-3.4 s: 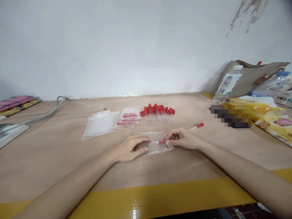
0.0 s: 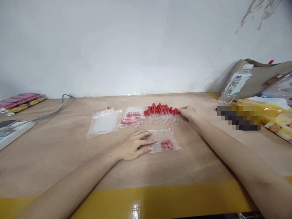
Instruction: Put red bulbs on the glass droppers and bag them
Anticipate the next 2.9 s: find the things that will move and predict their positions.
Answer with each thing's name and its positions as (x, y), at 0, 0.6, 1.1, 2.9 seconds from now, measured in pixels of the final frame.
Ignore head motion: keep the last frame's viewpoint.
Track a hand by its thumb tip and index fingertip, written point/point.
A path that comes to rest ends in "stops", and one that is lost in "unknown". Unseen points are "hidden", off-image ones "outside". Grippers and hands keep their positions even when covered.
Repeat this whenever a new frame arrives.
glass dropper with red bulb: (178, 116) (183, 125) (178, 130) (160, 140)
glass dropper with red bulb: hidden (178, 116) (178, 116) (186, 119)
left hand: (150, 149)/(157, 141) (150, 149)/(156, 138) (150, 149)/(156, 135) (150, 149)/(157, 138)
right hand: (178, 110)/(179, 112) (187, 116)/(188, 115) (182, 123)/(185, 124) (187, 110)/(189, 112)

